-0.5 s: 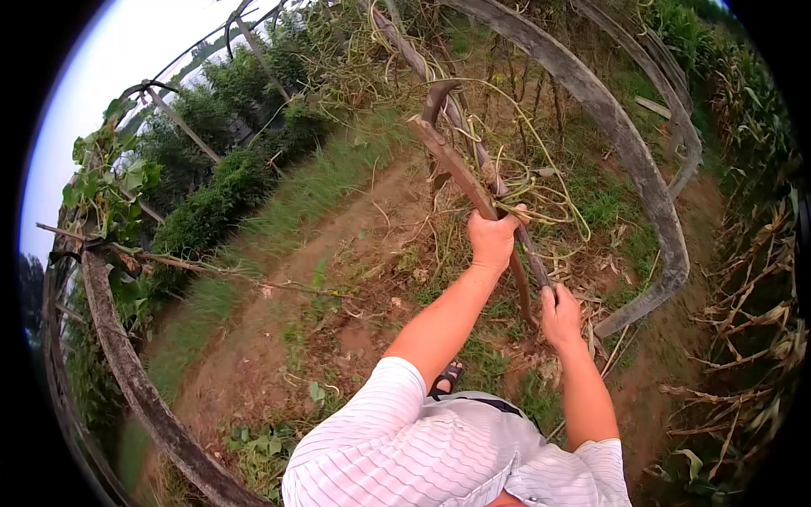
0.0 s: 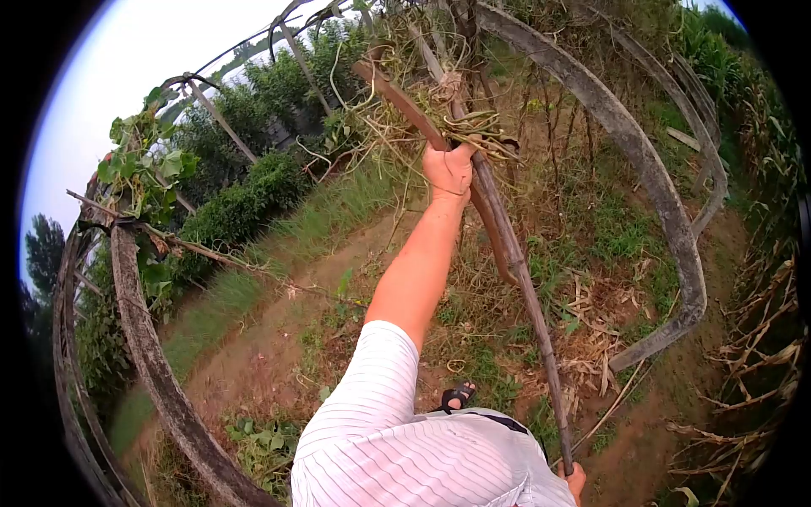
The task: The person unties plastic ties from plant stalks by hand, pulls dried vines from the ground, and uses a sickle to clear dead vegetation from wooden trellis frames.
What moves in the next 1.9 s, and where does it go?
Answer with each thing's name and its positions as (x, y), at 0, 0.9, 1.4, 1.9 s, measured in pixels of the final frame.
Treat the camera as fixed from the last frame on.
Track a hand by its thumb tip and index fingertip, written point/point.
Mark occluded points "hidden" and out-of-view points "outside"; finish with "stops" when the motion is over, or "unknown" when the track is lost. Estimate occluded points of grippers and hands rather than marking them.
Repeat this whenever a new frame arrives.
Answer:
sickle with curved wooden handle: (452, 158) (492, 107) (444, 73) hidden
long bamboo pole: (506, 234) (530, 207) (491, 183) hidden
tangle of dried vines: (471, 128) (489, 60) (422, 16) hidden
left hand: (472, 137)/(457, 137) (498, 80)/(498, 85) (415, 28)/(421, 34) unknown
right hand: (561, 466)/(568, 472) (553, 379)/(550, 386) (544, 471)/(543, 478) unknown

